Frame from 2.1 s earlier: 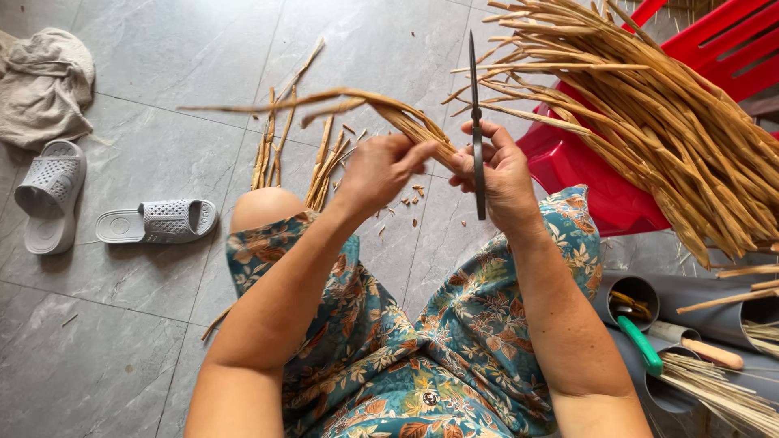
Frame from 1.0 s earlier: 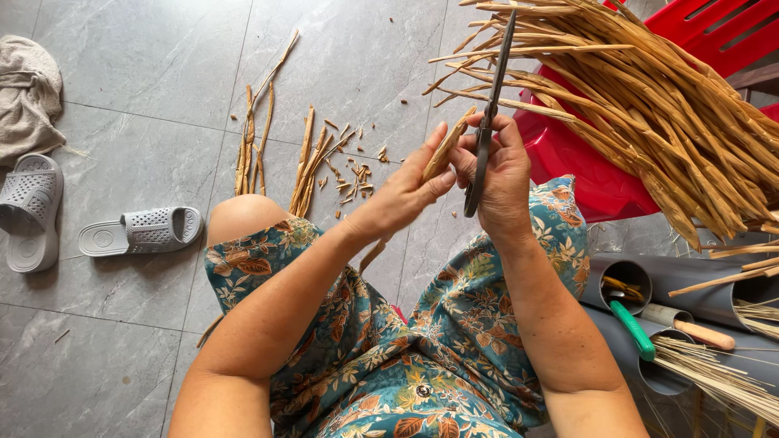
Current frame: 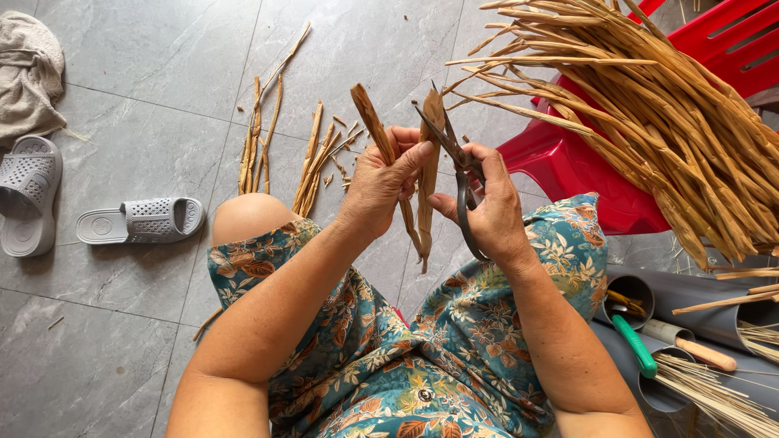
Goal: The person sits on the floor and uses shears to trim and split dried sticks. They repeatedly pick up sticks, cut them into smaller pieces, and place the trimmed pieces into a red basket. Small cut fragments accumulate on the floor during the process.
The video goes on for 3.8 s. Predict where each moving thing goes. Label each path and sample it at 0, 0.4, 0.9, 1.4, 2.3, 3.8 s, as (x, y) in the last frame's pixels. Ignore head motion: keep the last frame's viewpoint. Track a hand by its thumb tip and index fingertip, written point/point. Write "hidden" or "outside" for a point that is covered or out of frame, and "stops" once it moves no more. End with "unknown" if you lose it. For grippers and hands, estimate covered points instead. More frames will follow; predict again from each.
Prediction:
metal shears: (460, 161) (457, 161) (459, 162) (467, 166) (510, 142) (443, 161)
small bunch of dried sticks: (411, 170) (418, 171) (419, 170) (426, 182) (450, 200) (418, 169)
left hand: (424, 148)/(427, 144) (428, 151)/(427, 152) (431, 155)/(429, 158) (442, 167)/(439, 170) (460, 223)/(467, 189) (415, 149)/(413, 143)
right hand: (427, 201)/(462, 152) (422, 205)/(456, 162) (428, 198)/(458, 165) (438, 191)/(455, 169) (473, 162)/(489, 138) (416, 203)/(452, 157)

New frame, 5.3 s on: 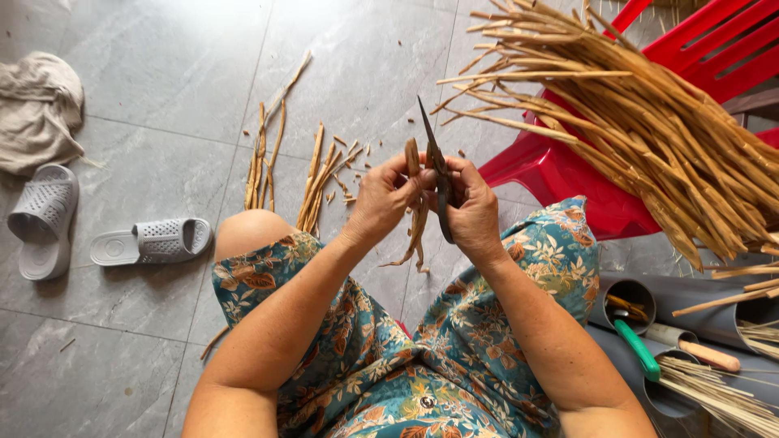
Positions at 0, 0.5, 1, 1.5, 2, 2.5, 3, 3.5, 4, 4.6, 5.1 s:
metal shears: (436, 161) (476, 147) (508, 153) (461, 207) (397, 240) (393, 232) (396, 236) (404, 225) (407, 231) (399, 237) (398, 235)
small bunch of dried sticks: (419, 195) (443, 184) (373, 140) (211, 99) (219, 100) (225, 103) (231, 105) (224, 107) (219, 107) stops
left hand: (429, 175)/(434, 163) (446, 196)/(435, 155) (386, 141)/(396, 148) (191, 86)/(219, 82) (203, 91)/(232, 85) (217, 95)/(245, 94) (220, 97)/(239, 97) (214, 101)/(239, 99) (209, 99)/(235, 97) (204, 98)/(232, 95) (202, 100)/(229, 95)
right hand: (423, 192)/(433, 159) (447, 176)/(466, 146) (480, 168)/(497, 144) (453, 212)/(446, 205) (411, 239)/(387, 248) (409, 225)/(379, 242) (416, 229)/(380, 245) (422, 217)/(393, 237) (424, 221)/(395, 237) (416, 229)/(385, 246) (416, 225)/(384, 243)

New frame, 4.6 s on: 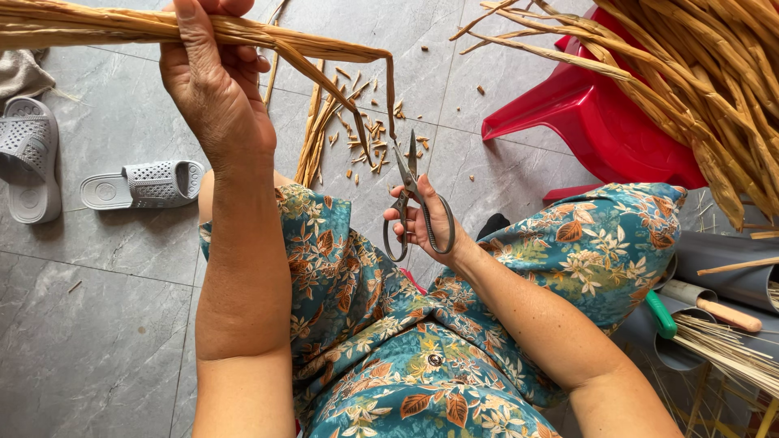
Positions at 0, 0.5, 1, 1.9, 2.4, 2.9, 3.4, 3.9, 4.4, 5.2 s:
metal shears: (410, 186) (409, 184) (413, 177) (405, 171) (586, 166) (658, 200) (666, 187) (626, 144) (559, 119) (523, 118)
small bunch of dried sticks: (201, 28) (198, 30) (210, 31) (191, 31) outside hidden hidden hidden hidden hidden
left hand: (183, 15)/(217, 12) (181, 18)/(214, 12) (193, 19)/(227, 11) (191, 6)/(215, 11) outside unknown
right hand: (429, 178)/(395, 195) (429, 173)/(393, 191) (434, 167)/(396, 183) (390, 170)/(391, 166) (564, 179)/(548, 157) (634, 207)/(617, 182) (650, 197)/(631, 173) (617, 160)/(595, 142) (547, 131)/(534, 120) (511, 127)/(500, 120)

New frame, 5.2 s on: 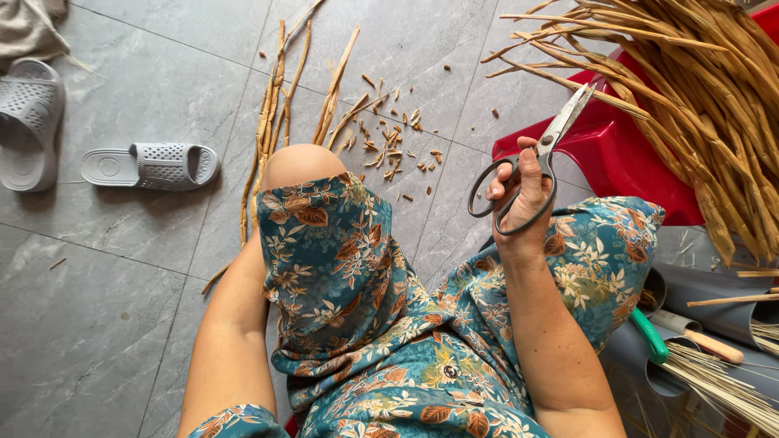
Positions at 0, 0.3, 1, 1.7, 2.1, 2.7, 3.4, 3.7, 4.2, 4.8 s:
metal shears: (544, 144) (534, 139) (486, 140) (452, 126) (442, 126) (452, 134) (513, 124) (479, 139) (501, 129) (489, 139)
bunch of long dried sticks: (325, 122) (324, 108) (324, 76) (452, 134) (433, 117) (388, 92) (393, 108) (406, 115) (407, 116) (414, 117)
left hand: (322, 186)/(318, 183) (324, 153)/(330, 152) (337, 79)/(347, 74) (448, 167)/(450, 106) (436, 99)/(432, 66) (394, 65)/(406, 56) (415, 99)/(423, 99) (421, 112)/(428, 111) (424, 114)/(428, 116) (428, 122)/(432, 124)
right hand: (533, 151)/(521, 142) (519, 147)/(512, 137) (456, 163)/(467, 133) (427, 152)/(446, 120) (412, 162)/(462, 104) (433, 168)/(456, 122) (489, 156)/(501, 114) (463, 178)/(475, 132) (477, 162)/(487, 126) (467, 172)/(477, 141)

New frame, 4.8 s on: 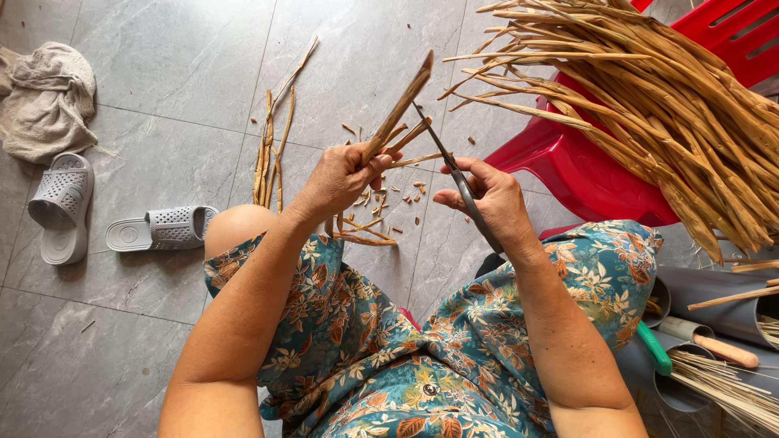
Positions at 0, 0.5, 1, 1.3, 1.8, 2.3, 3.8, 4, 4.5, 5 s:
metal shears: (452, 165) (469, 158) (486, 151) (444, 159) (458, 145) (472, 152) (498, 123) (513, 113) (466, 146) (442, 143)
bunch of long dried sticks: (368, 156) (361, 156) (372, 163) (369, 144) (442, 156) (427, 175) (400, 174) (420, 190) (395, 168) (397, 170)
left hand: (390, 158)/(398, 159) (381, 155)/(379, 164) (392, 162)/(386, 166) (394, 136)/(397, 143) (405, 135)/(405, 126) (366, 99)/(392, 103) (421, 155)/(424, 153) (441, 174)/(447, 173) (410, 145)/(417, 141) (414, 148)/(420, 145)
right hand: (434, 199)/(442, 168) (444, 192)/(461, 148) (460, 171)/(470, 149) (417, 188)/(437, 145) (427, 158)/(445, 127) (437, 177)/(455, 143) (461, 156)/(489, 122) (469, 138)/(497, 111) (436, 163)/(458, 132) (412, 173)/(443, 143)

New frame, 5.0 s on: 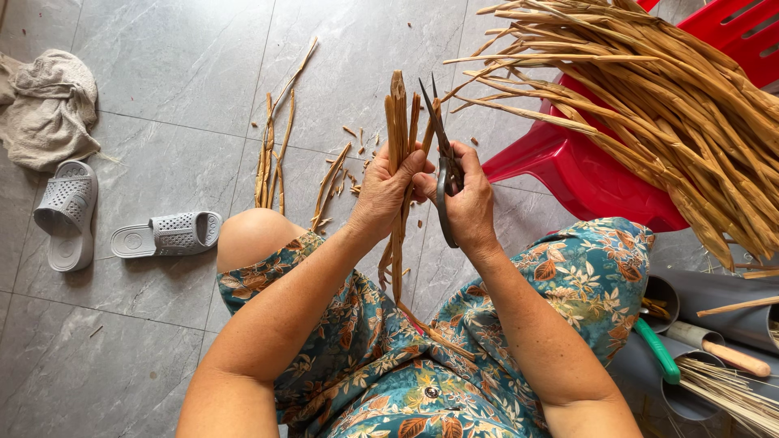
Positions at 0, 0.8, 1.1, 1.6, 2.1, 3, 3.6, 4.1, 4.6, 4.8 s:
metal shears: (444, 148) (435, 163) (436, 161) (438, 157) (437, 157) (453, 140) (482, 132) (488, 127) (503, 121) (499, 120)
bunch of long dried sticks: (399, 176) (396, 178) (401, 179) (408, 184) (409, 185) (419, 197) (419, 187) (415, 185) (422, 195) (422, 195)
left hand: (416, 154)/(422, 150) (398, 142)/(420, 168) (405, 150)/(425, 175) (419, 159)/(425, 188) (420, 160)/(430, 185) (437, 189)/(449, 184) (433, 172)/(439, 162) (424, 166)/(434, 163) (436, 181)/(443, 182) (436, 180)/(443, 180)
right hand: (414, 180)/(445, 148) (406, 191)/(432, 159) (405, 189)/(437, 158) (406, 182)/(442, 150) (412, 182)/(433, 158) (431, 169)/(446, 140) (450, 156)/(469, 129) (455, 155)/(478, 125) (465, 148)/(491, 119) (462, 151)/(486, 120)

